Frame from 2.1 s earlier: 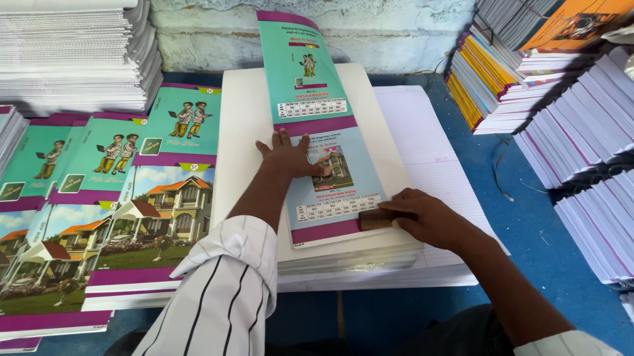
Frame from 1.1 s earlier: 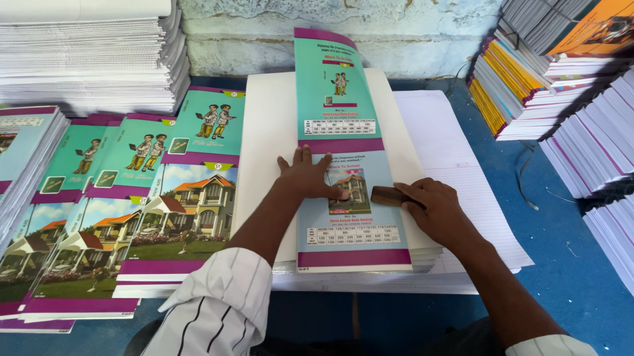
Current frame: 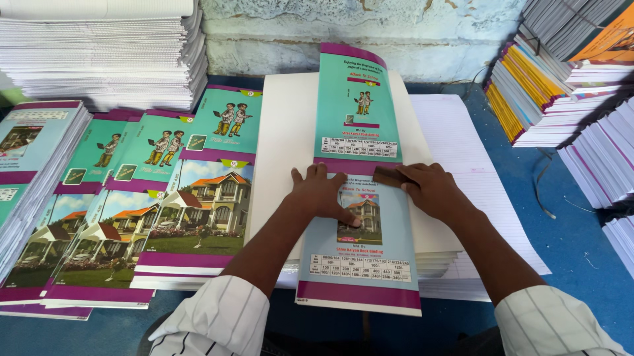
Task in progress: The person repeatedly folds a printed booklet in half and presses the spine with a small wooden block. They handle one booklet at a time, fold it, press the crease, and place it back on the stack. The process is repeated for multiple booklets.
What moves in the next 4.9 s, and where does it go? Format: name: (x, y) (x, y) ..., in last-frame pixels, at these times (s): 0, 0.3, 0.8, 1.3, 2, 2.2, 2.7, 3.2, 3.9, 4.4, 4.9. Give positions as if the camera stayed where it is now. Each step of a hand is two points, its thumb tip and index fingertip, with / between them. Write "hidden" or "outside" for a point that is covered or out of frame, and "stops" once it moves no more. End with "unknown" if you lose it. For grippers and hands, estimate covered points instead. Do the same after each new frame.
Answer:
small dark wooden block: (394, 178) (396, 182) (394, 184) (391, 183) (390, 154) (389, 150) (386, 139) (386, 124) (390, 106) (393, 98) (394, 96)
left hand: (355, 229)/(342, 177) (363, 219)/(343, 182) (359, 211)/(344, 178) (359, 212)/(349, 174) stops
right hand: (404, 186)/(399, 167) (404, 190)/(399, 170) (403, 193)/(399, 174) (404, 189)/(395, 174) (401, 162)/(395, 146) (399, 157)/(393, 141) (395, 146)/(391, 130) (395, 133)/(392, 118) (394, 116)/(399, 102) (394, 109)/(403, 97) (393, 106)/(404, 96)

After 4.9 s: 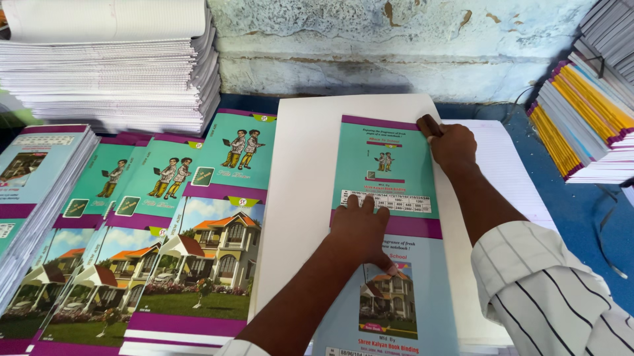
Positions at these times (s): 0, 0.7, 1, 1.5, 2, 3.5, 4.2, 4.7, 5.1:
small dark wooden block: (431, 129) (442, 152) (447, 162) (499, 223) (519, 258) (523, 267) stops
teal and purple printed booklet cover: (386, 231) (387, 228) (388, 230) (385, 229) (387, 231) (388, 217) (380, 219) (376, 215) (368, 214)
left hand: (391, 279)/(378, 219) (389, 277)/(378, 216) (389, 277)/(381, 215) (385, 273)/(375, 214) (388, 273)/(378, 215) (392, 248)/(372, 217) (457, 276)/(401, 224) (438, 255)/(400, 208) (410, 246)/(382, 208)
right hand: (429, 138)/(442, 126) (439, 162)/(446, 157) (444, 173)/(456, 157) (502, 227)/(501, 203) (521, 262)/(530, 245) (445, 250)/(439, 248) (466, 239)/(430, 234) (442, 244)/(416, 249) (434, 248)/(416, 245)

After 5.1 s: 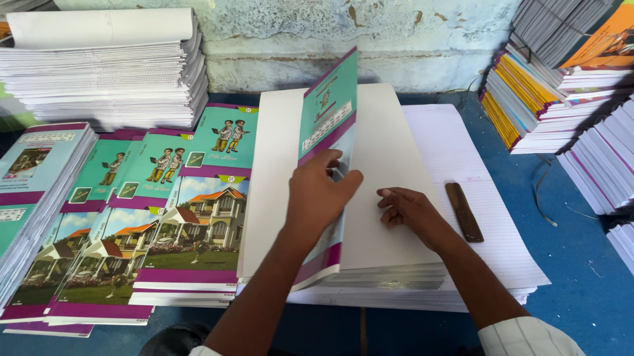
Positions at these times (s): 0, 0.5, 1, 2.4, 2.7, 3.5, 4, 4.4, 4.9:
teal and purple printed booklet cover: (327, 158) (298, 160) (264, 161) (200, 175) (196, 182) (208, 184) stops
printed booklet cover with white inside: (367, 168) (367, 168) (367, 168) (367, 168) (367, 168) (367, 168) (336, 170) (340, 170) (344, 173)
left hand: (356, 175)/(338, 154) (305, 161)/(298, 146) (243, 157)/(243, 154) (140, 209)/(137, 188) (142, 215)/(138, 196) (206, 207)/(200, 196) (276, 221)/(248, 201) (279, 223)/(246, 201) (278, 225)/(243, 205)
right hand: (387, 193)/(375, 197) (386, 196)/(378, 196) (386, 197)/(380, 195) (388, 194)/(381, 196) (389, 194)/(381, 196) (385, 193)/(380, 193) (426, 198)/(443, 184) (422, 201)/(440, 194) (423, 198)/(433, 189)

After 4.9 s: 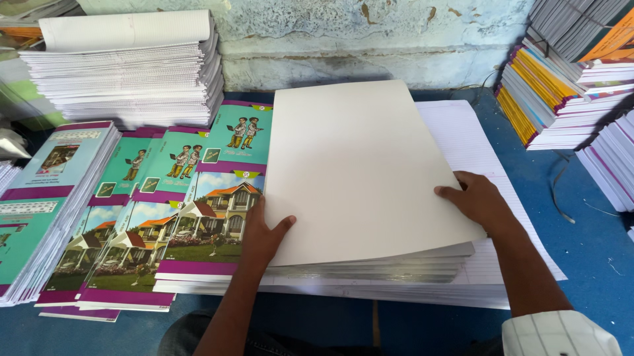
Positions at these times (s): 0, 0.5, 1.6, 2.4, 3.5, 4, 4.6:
printed booklet cover with white inside: (359, 166) (358, 164) (368, 168) (394, 169) (386, 172) (380, 174) (387, 167)
left hand: (294, 219)/(260, 199) (279, 205)/(266, 205) (291, 212)/(273, 195) (312, 211)/(295, 199) (314, 212)/(307, 193) (317, 209)/(323, 202) (337, 199)/(326, 187)
right hand: (438, 192)/(448, 184) (440, 186)/(441, 183) (460, 192)/(466, 178) (490, 182)/(491, 170) (463, 152)/(455, 152) (419, 169)/(415, 150) (385, 185)/(382, 162)

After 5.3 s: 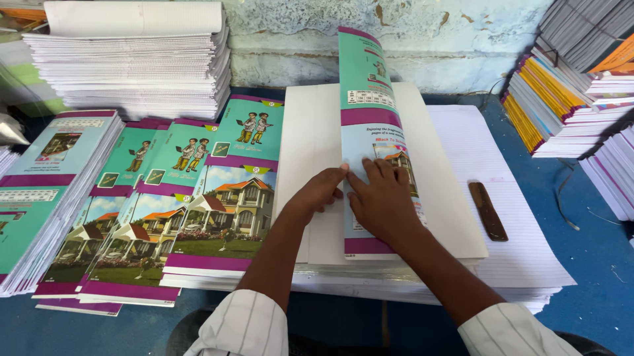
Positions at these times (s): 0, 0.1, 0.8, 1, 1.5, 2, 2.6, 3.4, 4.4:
printed booklet cover with white inside: (378, 148) (374, 148) (367, 144) (368, 145) (365, 148) (366, 151) (362, 156) stops
left hand: (343, 165)/(342, 177) (343, 169)/(343, 179) (333, 171)/(339, 182) (333, 170)/(339, 182) (331, 169)/(338, 182) (331, 171)/(331, 179) (332, 189)/(309, 182) (328, 189)/(309, 182) (325, 187)/(312, 180)
right hand: (352, 196)/(351, 172) (348, 196)/(348, 176) (370, 151)/(383, 128) (379, 152)/(387, 132) (376, 148)/(387, 135) (371, 152)/(384, 130) (362, 159)/(373, 134) (359, 163)/(370, 137) (356, 165)/(368, 140)

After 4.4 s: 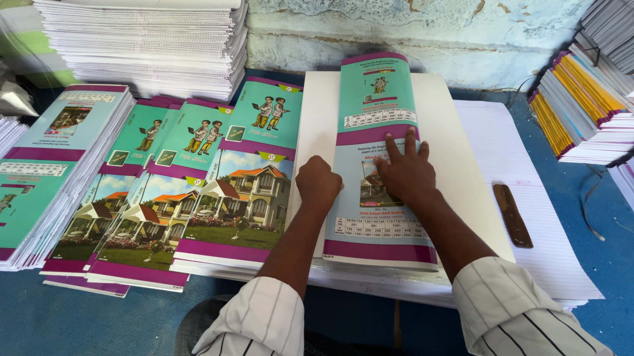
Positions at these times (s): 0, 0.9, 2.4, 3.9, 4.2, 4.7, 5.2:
left hand: (340, 182)/(327, 173) (350, 181)/(344, 170) (357, 189)/(359, 167) (355, 187)/(363, 162) (355, 187)/(362, 165) (355, 187)/(364, 164) (356, 187)/(366, 160)
right hand: (375, 160)/(389, 134) (374, 162)/(388, 137) (383, 146)/(407, 122) (384, 168)/(409, 142) (381, 176)/(412, 156) (383, 189)/(416, 164) (390, 186)/(413, 171)

